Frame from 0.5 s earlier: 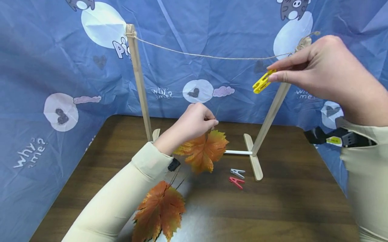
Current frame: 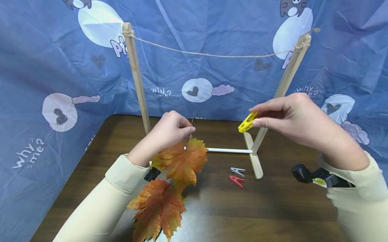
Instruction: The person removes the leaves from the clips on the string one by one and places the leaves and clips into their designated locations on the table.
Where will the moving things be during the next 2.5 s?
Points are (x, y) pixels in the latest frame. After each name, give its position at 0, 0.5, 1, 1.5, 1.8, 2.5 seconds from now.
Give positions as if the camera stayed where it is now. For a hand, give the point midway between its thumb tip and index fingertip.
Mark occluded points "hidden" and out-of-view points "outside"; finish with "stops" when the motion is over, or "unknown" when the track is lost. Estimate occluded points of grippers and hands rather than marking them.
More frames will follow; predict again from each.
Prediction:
orange maple leaf: (184, 160) (173, 174) (161, 188) (158, 198) (157, 201) (158, 203)
yellow clothespin: (247, 122) (241, 143) (233, 164) (232, 181) (230, 185) (232, 192)
left hand: (192, 132) (181, 142) (170, 154) (166, 163) (165, 167) (165, 172)
right hand: (247, 119) (239, 142) (232, 164) (231, 178) (230, 183) (234, 192)

